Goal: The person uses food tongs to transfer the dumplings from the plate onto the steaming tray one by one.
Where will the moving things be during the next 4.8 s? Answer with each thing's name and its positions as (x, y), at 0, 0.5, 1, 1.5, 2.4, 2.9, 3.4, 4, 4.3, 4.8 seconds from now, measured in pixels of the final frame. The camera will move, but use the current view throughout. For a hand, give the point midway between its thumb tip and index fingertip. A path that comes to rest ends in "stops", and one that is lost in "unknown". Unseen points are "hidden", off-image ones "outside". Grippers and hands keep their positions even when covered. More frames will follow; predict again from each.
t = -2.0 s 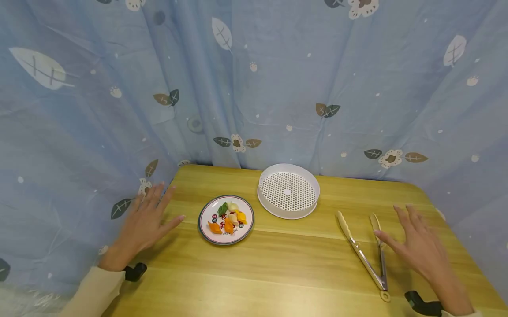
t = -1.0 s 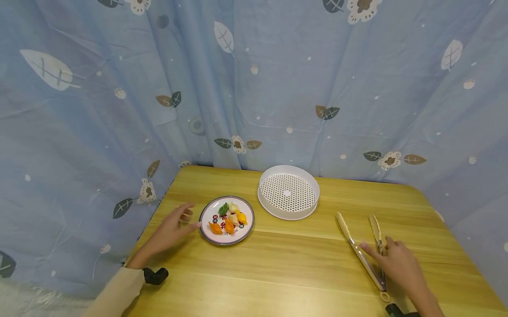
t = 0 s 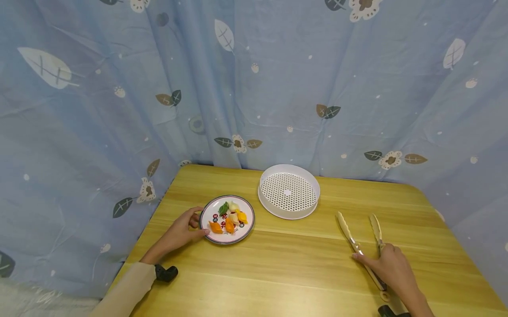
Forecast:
metal tongs with cream tips: (368, 251) (368, 251) (372, 239) (362, 234) (339, 227) (325, 223) (314, 224) (299, 226) (291, 228) (275, 229)
right hand: (365, 260) (365, 259) (369, 247) (360, 243) (339, 235) (327, 236) (313, 233) (296, 234) (289, 235) (276, 232)

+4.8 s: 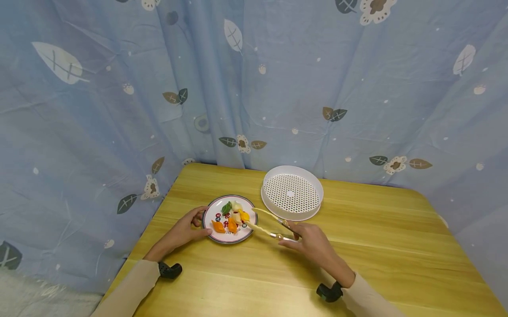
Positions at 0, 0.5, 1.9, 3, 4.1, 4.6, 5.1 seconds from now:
metal tongs with cream tips: (279, 230) (274, 227) (276, 223) (309, 198) (314, 196) (310, 195) (295, 201)
yellow dumpling: (245, 217) (245, 217) (250, 208) (286, 179) (296, 183) stops
right hand: (279, 234) (275, 234) (278, 232) (310, 203) (315, 205) (312, 199) (295, 206)

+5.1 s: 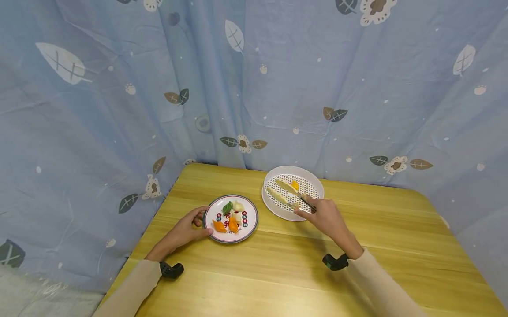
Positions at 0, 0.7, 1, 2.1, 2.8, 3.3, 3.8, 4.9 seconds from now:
metal tongs with cream tips: (296, 201) (277, 209) (270, 213) (262, 216) (269, 210) (289, 198) (301, 195) (302, 196)
white dumpling: (238, 206) (238, 206) (238, 206) (238, 206) (245, 195) (266, 181) (280, 180) (283, 185)
right hand: (296, 205) (278, 214) (274, 222) (267, 226) (270, 215) (289, 202) (301, 199) (302, 199)

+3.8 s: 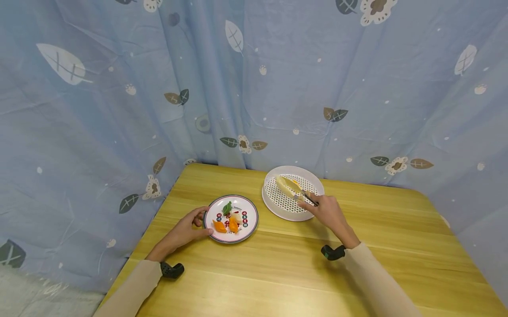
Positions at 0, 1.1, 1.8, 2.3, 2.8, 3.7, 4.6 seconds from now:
metal tongs with cream tips: (301, 195) (302, 196) (293, 199) (282, 211) (274, 222) (267, 225) (267, 223)
right hand: (301, 199) (302, 199) (293, 203) (282, 218) (279, 233) (267, 235) (270, 233)

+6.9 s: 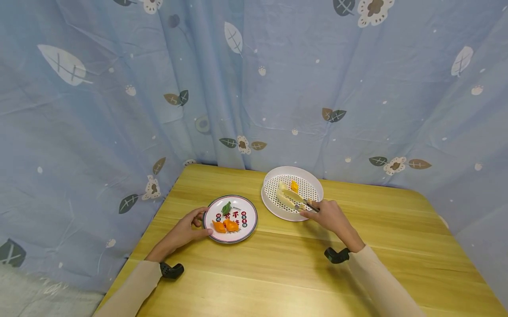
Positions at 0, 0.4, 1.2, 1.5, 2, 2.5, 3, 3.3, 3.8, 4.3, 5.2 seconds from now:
metal tongs with cream tips: (301, 204) (302, 204) (282, 214) (274, 222) (264, 233) (259, 234) (261, 231) (267, 225) (283, 216) (306, 207) (313, 206)
orange dumpling: (232, 226) (232, 226) (232, 226) (232, 226) (232, 226) (231, 224) (234, 219) (239, 211) (255, 198) (281, 189) (292, 192)
right hand: (303, 211) (305, 208) (284, 222) (276, 232) (266, 241) (262, 241) (263, 235) (269, 232) (283, 220) (307, 211) (315, 214)

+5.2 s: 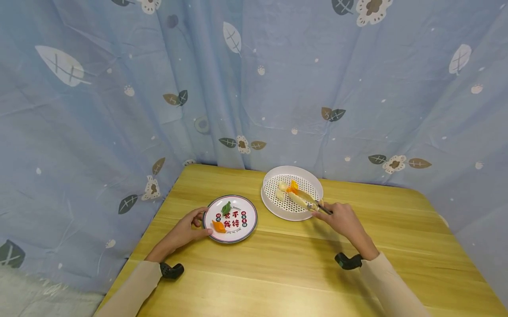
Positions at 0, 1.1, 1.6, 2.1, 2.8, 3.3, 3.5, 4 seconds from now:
metal tongs with cream tips: (313, 205) (306, 203) (287, 209) (264, 219) (251, 223) (245, 224) (246, 223) (253, 220)
right hand: (315, 214) (308, 207) (286, 214) (265, 228) (253, 233) (248, 232) (249, 232) (255, 224)

